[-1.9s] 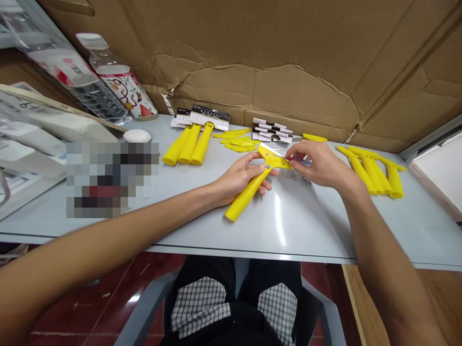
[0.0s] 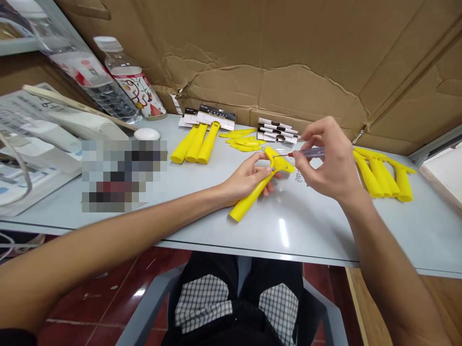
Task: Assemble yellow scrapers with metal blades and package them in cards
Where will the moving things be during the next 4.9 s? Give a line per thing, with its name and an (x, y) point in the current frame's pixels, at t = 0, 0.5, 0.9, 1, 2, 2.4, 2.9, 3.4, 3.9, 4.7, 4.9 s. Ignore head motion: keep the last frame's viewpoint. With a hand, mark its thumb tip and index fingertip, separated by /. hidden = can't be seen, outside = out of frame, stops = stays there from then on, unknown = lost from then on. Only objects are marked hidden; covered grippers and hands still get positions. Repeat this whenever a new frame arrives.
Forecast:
small clear-handled screwdriver: (301, 154) (300, 145) (299, 144) (299, 144) (300, 146) (299, 148) (300, 148) (303, 149) (298, 149) stops
right hand: (297, 153)/(300, 145) (306, 144)/(296, 130) (308, 139)/(300, 131) (311, 140)/(299, 130) (308, 135)/(305, 137) (301, 152)/(298, 145) (300, 149)/(299, 140) (301, 142)/(310, 149) (297, 149)/(300, 148) (299, 144)/(303, 149) (300, 153)/(301, 145)

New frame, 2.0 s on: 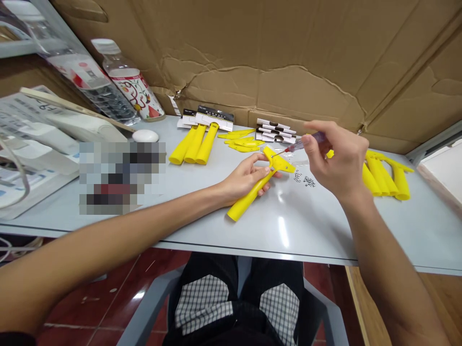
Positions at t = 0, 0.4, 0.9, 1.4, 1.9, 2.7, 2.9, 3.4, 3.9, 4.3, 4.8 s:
right hand: (305, 135)/(303, 137) (299, 151)/(296, 145) (298, 149)/(297, 139) (299, 142)/(308, 149) (295, 148)/(298, 148) (297, 144)/(301, 149) (298, 153)/(299, 144) (295, 151)/(297, 141) (292, 148)/(302, 142) (295, 147)/(298, 145) (291, 148)/(302, 148)

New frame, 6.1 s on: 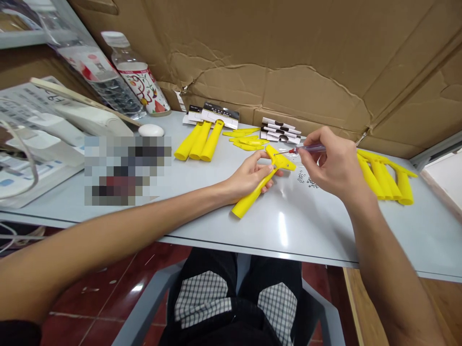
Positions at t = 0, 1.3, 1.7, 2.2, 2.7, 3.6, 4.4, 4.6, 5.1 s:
yellow scraper: (261, 184) (261, 184) (260, 185) (260, 185) (260, 187) (260, 183) (263, 178) (262, 178) (269, 174)
small clear-handled screwdriver: (301, 150) (302, 152) (302, 149) (300, 149) (308, 154) (305, 163) (325, 167) stops
left hand: (278, 166)/(273, 161) (279, 165)/(274, 161) (278, 166)/(275, 162) (280, 166)/(275, 163) (280, 169)/(278, 165) (279, 164)/(274, 158) (278, 161)/(275, 153) (278, 162)/(275, 154) (273, 157)/(273, 154)
right hand: (299, 151)/(302, 147) (299, 149)/(308, 150) (298, 147)/(303, 148) (300, 151)/(298, 148) (301, 141)/(311, 156) (299, 165)/(291, 158) (325, 168)/(322, 165) (323, 167)/(322, 165) (320, 165)/(321, 160)

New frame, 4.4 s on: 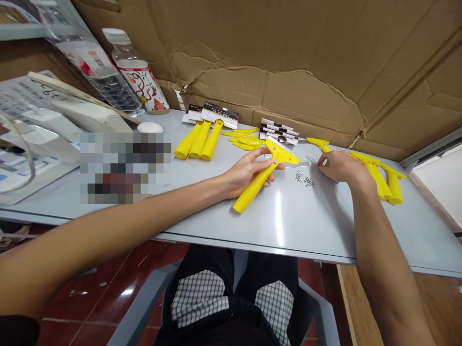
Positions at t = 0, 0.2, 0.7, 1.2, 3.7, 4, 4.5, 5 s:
yellow scraper: (262, 177) (262, 177) (268, 174) (274, 180) (283, 171) (286, 167) (298, 160) (304, 147)
black and white packaging card: hidden hidden hidden hidden (270, 127) (272, 119) (264, 131) (275, 147)
left hand: (277, 161)/(274, 153) (277, 162)/(274, 154) (272, 157)/(272, 154) (278, 161)/(274, 154) (271, 123)/(270, 117) (262, 117)/(257, 109) (258, 144)/(253, 139) (264, 155)/(260, 136)
right hand: (321, 169)/(318, 166) (319, 168)/(319, 166) (316, 166)/(318, 162) (288, 152)/(296, 164) (279, 169)/(282, 161) (283, 166)/(286, 157) (294, 159)/(294, 149) (305, 141)/(317, 145)

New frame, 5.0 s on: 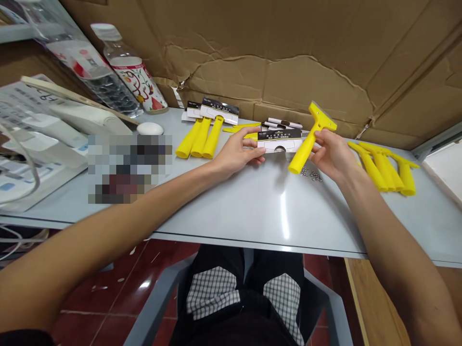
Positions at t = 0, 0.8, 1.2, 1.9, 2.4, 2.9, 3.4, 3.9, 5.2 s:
yellow scraper: (310, 139) (313, 139) (308, 141) (320, 132) (320, 130) (321, 126) (297, 143) (271, 157) (280, 158)
black and white packaging card: (279, 141) (281, 144) (279, 148) (284, 160) (287, 161) (286, 153) (282, 159) (276, 151) (295, 131)
left hand: (268, 151)/(262, 130) (272, 157)/(267, 136) (273, 162)/(271, 139) (279, 165)/(276, 165) (279, 162)/(275, 163) (277, 154)/(274, 156) (281, 159)/(267, 148) (276, 151)/(258, 138) (285, 175)/(265, 162)
right hand: (311, 133)/(324, 137) (309, 132)/(317, 129) (304, 134)/(312, 130) (324, 121)/(329, 129) (324, 117)/(329, 126) (315, 122)/(325, 124) (293, 140)/(303, 139) (279, 165)/(283, 141) (305, 137)/(318, 138)

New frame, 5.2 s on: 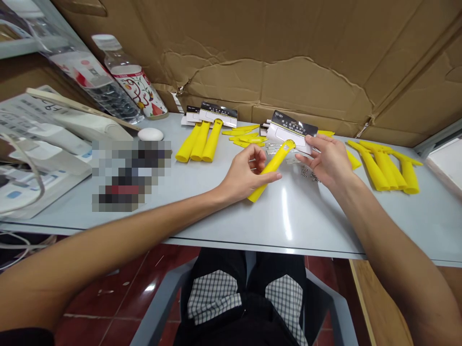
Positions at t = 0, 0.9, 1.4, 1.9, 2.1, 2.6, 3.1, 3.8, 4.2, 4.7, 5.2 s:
yellow scraper: (279, 160) (273, 177) (273, 183) (274, 191) (274, 191) (274, 185) (274, 185) (273, 183) (271, 176) (214, 132) (204, 137)
black and white packaging card: (292, 132) (279, 145) (273, 151) (273, 160) (274, 162) (274, 161) (274, 161) (278, 159) (282, 161) (224, 107) (214, 112)
left hand: (283, 177)/(263, 164) (268, 148)/(264, 146) (262, 153)/(253, 151) (259, 159)/(252, 163) (261, 155)/(255, 156) (260, 195)/(261, 181) (261, 205)/(264, 184) (291, 181)/(274, 170) (275, 176)/(277, 170) (221, 121)/(222, 112) (217, 124)/(208, 114)
right hand: (303, 138)/(316, 138) (288, 140)/(303, 150) (291, 149)/(296, 142) (266, 194)/(268, 195) (265, 192)/(266, 194) (291, 201)/(289, 183) (289, 209)/(292, 186) stops

